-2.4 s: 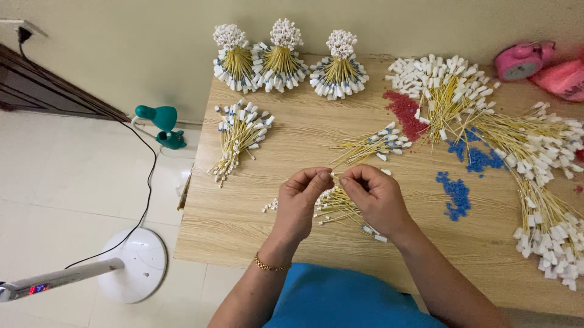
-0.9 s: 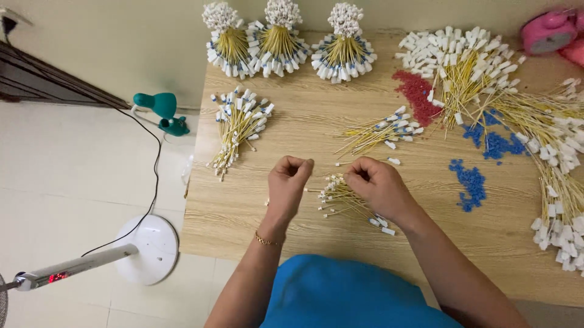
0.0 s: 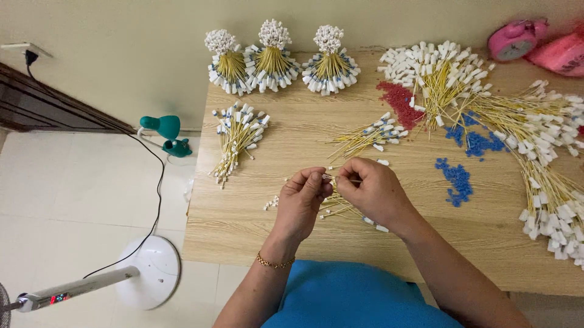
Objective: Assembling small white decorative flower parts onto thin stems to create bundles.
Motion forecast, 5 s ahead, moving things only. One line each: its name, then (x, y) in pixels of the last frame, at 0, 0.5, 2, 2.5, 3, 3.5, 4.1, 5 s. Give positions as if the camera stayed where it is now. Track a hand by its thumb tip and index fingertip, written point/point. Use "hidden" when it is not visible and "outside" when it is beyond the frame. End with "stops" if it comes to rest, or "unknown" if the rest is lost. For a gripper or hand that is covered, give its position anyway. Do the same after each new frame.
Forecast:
small bunch of yellow stems with white tips: (339, 178) (342, 180) (346, 196) hidden hidden hidden hidden hidden
small bunch of yellow stems with white tips: hidden hidden hidden (355, 150) (341, 153) (337, 167) stops
left hand: (315, 175)/(323, 172) (319, 178)/(324, 173) (321, 193)/(323, 189) (318, 188)/(318, 183) (335, 162)/(333, 160) (323, 175)/(326, 176) (317, 171)/(322, 167) (315, 169)/(320, 169)
right hand: (338, 180)/(342, 180) (339, 182)/(345, 181) (364, 142)/(358, 137) (365, 144)/(359, 141) (353, 156)/(347, 147) (342, 173)/(338, 157) (337, 171)/(336, 170) (337, 172)/(336, 171)

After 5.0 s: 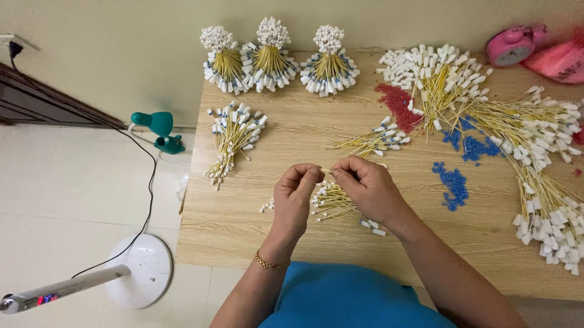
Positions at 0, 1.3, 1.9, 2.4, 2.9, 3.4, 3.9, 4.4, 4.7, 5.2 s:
small bunch of yellow stems with white tips: (336, 172) (341, 187) (341, 179) (341, 180) (343, 181) (342, 184) (344, 187) (343, 195) (344, 191) hidden
left hand: (312, 170)/(318, 170) (294, 180)/(291, 181) (316, 179)/(322, 173) (317, 179)/(322, 173) (318, 180)/(324, 174) (323, 183)/(327, 179) (329, 187)/(332, 184) (321, 203)/(322, 201) (319, 196)/(319, 190) (319, 198)/(319, 192)
right hand: (335, 174)/(335, 173) (335, 187)/(336, 189) (340, 181)/(343, 182) (338, 184)/(344, 182) (339, 184)/(345, 182) (338, 186)/(342, 184) (342, 188)/(345, 191) (366, 179)/(370, 178) (369, 177)/(373, 172) (387, 151)/(389, 145)

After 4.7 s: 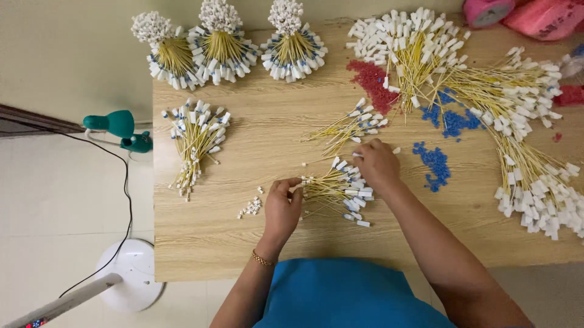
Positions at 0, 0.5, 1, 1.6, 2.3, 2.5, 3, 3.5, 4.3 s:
small bunch of yellow stems with white tips: hidden hidden hidden (328, 118) (325, 134) (330, 148) (318, 164) stops
left hand: (300, 188)/(300, 181) (300, 190)/(300, 184) (308, 185)/(309, 175) (316, 181)/(311, 170) (315, 139)/(312, 122) (312, 152)/(318, 151) (307, 167)/(312, 168) (293, 166)/(299, 158) (296, 167)/(299, 164)
right hand: (352, 160)/(356, 154) (371, 129)/(372, 122) (342, 137)/(339, 116) (331, 109)/(330, 108) (328, 143)/(329, 140) (345, 159)/(346, 155) (316, 174)/(318, 161) (319, 169)/(323, 166) (316, 171)/(320, 170)

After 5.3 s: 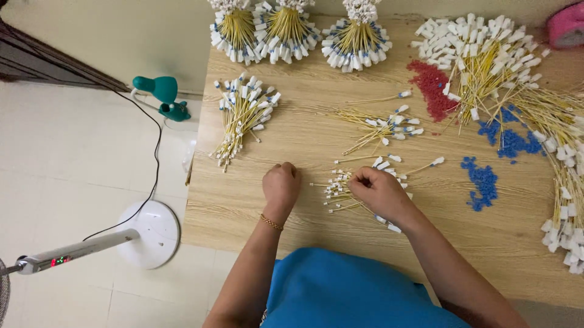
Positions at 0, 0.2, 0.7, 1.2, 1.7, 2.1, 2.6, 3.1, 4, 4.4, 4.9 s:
left hand: (296, 171)/(292, 174) (296, 170)/(292, 172) (332, 177)/(335, 170) (336, 177)/(342, 175) (336, 173)/(342, 174) (333, 174)/(339, 166) (333, 173)/(339, 167) (333, 176)/(337, 169) (339, 180)/(342, 173) stops
right hand: (349, 184)/(353, 187) (352, 178)/(355, 182) (351, 176)/(352, 181) (354, 178)/(358, 182) (354, 175)/(356, 176) (356, 176)/(357, 179) (356, 178)/(359, 179) (355, 181)/(358, 182) (356, 181)/(358, 183) (357, 182)/(357, 185) (350, 178)/(353, 184)

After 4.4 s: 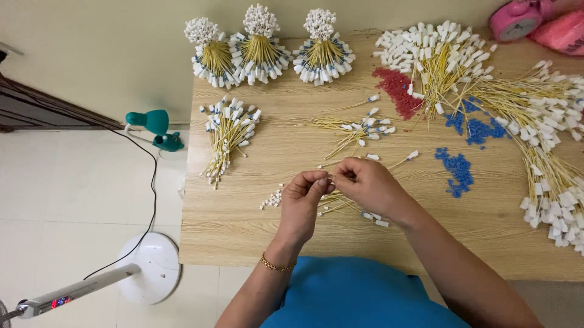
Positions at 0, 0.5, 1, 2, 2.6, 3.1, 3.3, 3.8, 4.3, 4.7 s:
small bunch of yellow stems with white tips: hidden hidden (354, 112) (348, 143) (331, 163) (332, 165) (331, 163) (327, 168) (342, 182) (337, 182)
left hand: (323, 181)/(325, 176) (322, 181)/(325, 177) (318, 194)/(318, 188) (311, 157)/(311, 158) (309, 165)/(318, 164) (313, 169)/(317, 167) (312, 166)/(317, 167) (310, 171)/(311, 171) (277, 183)/(276, 179) (281, 183)/(281, 182)
right hand: (335, 180)/(337, 183) (331, 178)/(334, 183) (364, 110)/(363, 105) (381, 141)/(380, 129) (329, 166)/(332, 165) (330, 169)/(330, 170) (329, 168)/(330, 170) (325, 173)/(328, 175) (335, 185)/(339, 185) (331, 186)/(336, 186)

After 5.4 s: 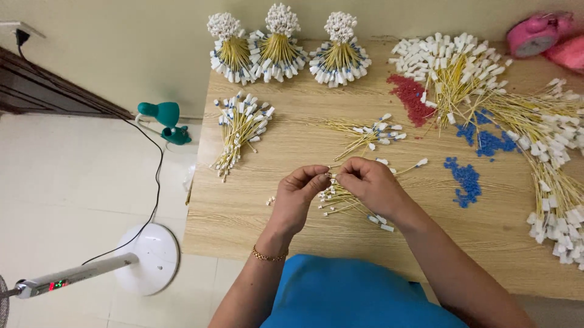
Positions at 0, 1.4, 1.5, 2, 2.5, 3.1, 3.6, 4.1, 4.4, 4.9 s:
small bunch of yellow stems with white tips: (343, 177) (347, 177) (348, 177) (346, 176) (346, 176) (346, 176) (348, 176) (345, 170) (347, 164) (352, 168)
left hand: (324, 179)/(326, 172) (327, 180)/(331, 174) (326, 179)/(331, 173) (323, 175)/(329, 169) (324, 176)/(328, 170) (328, 178)/(331, 170) (331, 177)/(334, 171) (325, 169)/(330, 163) (323, 166)/(326, 159) (330, 168)/(333, 162)
right hand: (339, 177)/(341, 182) (344, 177)/(347, 182) (345, 175)/(346, 181) (342, 180)/(346, 181) (343, 182)/(347, 182) (343, 180)/(346, 182) (346, 178)/(349, 181) (342, 176)/(347, 167) (344, 168)/(344, 155) (346, 172)/(345, 152)

